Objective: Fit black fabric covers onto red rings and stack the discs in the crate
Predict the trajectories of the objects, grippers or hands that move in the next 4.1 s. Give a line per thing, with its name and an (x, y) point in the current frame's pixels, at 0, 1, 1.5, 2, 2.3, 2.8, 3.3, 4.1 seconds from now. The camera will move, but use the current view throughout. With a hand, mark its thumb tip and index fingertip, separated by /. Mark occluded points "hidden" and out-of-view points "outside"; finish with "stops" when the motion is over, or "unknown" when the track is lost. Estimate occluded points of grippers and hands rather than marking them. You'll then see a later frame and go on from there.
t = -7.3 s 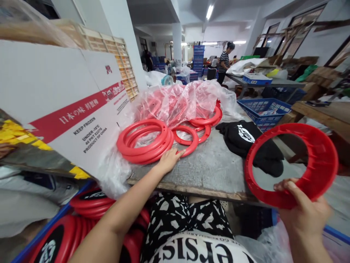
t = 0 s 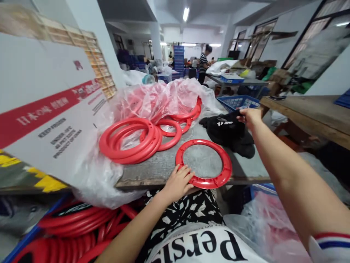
red plastic ring: (203, 164) (203, 164) (203, 164) (203, 164) (203, 164) (196, 154) stops
black fabric cover with white logo: hidden (216, 126) (187, 181) (201, 170) (198, 165) (195, 153) stops
left hand: (192, 185)/(194, 173) (165, 149)/(164, 140) (194, 180)/(194, 165) (193, 171)/(192, 156) (192, 153)/(192, 143) (190, 140)/(191, 142) stops

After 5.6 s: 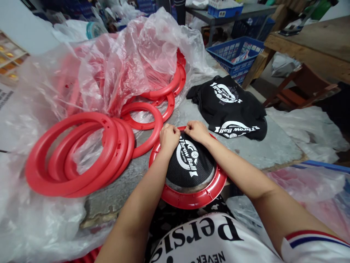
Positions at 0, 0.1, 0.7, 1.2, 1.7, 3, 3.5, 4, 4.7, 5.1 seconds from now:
red plastic ring: (188, 168) (188, 168) (187, 168) (189, 169) (191, 168) (191, 188) (190, 186) (189, 183) stops
black fabric cover with white logo: (189, 159) (189, 159) (189, 158) (188, 157) (187, 158) (188, 165) stops
left hand: (176, 130)/(178, 132) (176, 130)/(177, 132) (175, 131)/(177, 133) (174, 130)/(176, 132) (174, 129)/(177, 128) (190, 182)/(191, 184) (192, 200)/(194, 200) (193, 204)/(194, 206) stops
right hand: (187, 129)/(186, 132) (187, 129)/(186, 132) (187, 129)/(186, 132) (186, 131)/(186, 132) (197, 154)/(195, 156) (198, 186)/(197, 182) (199, 196)/(202, 200) (200, 198)/(205, 202) (199, 199)/(205, 202) (201, 201)/(202, 202)

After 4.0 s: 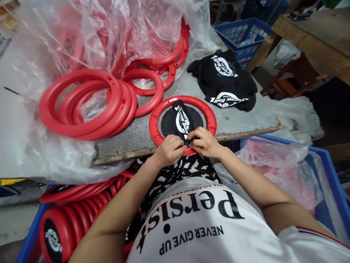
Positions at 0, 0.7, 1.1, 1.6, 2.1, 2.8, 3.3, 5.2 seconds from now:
red plastic ring: (183, 126) (182, 125) (183, 125) (180, 128) (178, 155) stops
black fabric cover with white logo: (182, 122) (182, 122) (182, 122) (179, 126) (180, 142) (178, 142) stops
left hand: (184, 149)/(185, 150) (184, 149)/(185, 151) (183, 149)/(185, 151) (172, 147)/(170, 144) (177, 148)/(184, 144) (167, 133)/(167, 134) (167, 130)/(166, 130) (163, 120)/(165, 122)
right hand: (191, 144)/(194, 149) (190, 145)/(194, 149) (191, 147)/(192, 149) (204, 129)/(204, 123) (189, 125)/(182, 124) (183, 125)/(177, 123) (172, 127)/(170, 126) (174, 118)/(172, 120)

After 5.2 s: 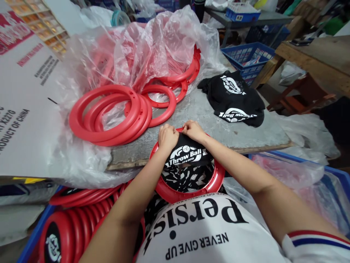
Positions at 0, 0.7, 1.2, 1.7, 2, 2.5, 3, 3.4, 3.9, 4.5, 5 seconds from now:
red plastic ring: (187, 166) (197, 120) (196, 131) (196, 132) (194, 133) stops
black fabric cover with white logo: (186, 152) (196, 116) (195, 124) (195, 124) (194, 128) (194, 127) (192, 126) (193, 128) stops
left hand: (174, 131)/(176, 133) (184, 141)/(187, 135) (197, 163)/(200, 153) (192, 160)/(198, 155) (189, 142)/(191, 135) (188, 142)/(190, 142) (187, 144)/(188, 144) (198, 141)/(198, 143) (193, 147)/(194, 147) (193, 156)/(197, 156) (192, 156)/(197, 156)
right hand: (185, 129)/(183, 131) (200, 128)/(198, 129) (193, 140)/(193, 141) (196, 136)/(193, 138) (199, 137)/(199, 139) (192, 146)/(191, 142) (196, 138)/(195, 141) (202, 145)/(203, 140) (203, 147)/(201, 149) (202, 152)/(203, 156) (202, 153)/(204, 157)

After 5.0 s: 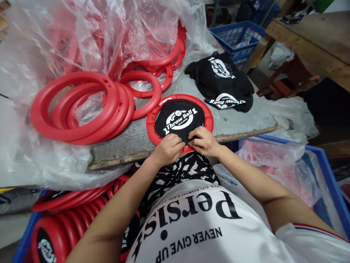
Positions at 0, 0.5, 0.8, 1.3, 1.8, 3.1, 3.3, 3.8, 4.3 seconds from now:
red plastic ring: (180, 123) (180, 124) (180, 124) (183, 145) (181, 157) (182, 162) stops
black fabric cover with white logo: (179, 121) (180, 121) (179, 121) (183, 139) (182, 152) (183, 158) stops
left hand: (181, 147)/(186, 147) (185, 149)/(188, 147) (181, 148)/(185, 149) (168, 144)/(173, 142) (173, 132)/(170, 132) (177, 126)/(177, 128) stops
right hand: (190, 143)/(192, 147) (191, 144)/(191, 147) (195, 139)/(196, 141) (195, 165)/(196, 167) (180, 187)/(183, 184) (185, 126)/(185, 127) stops

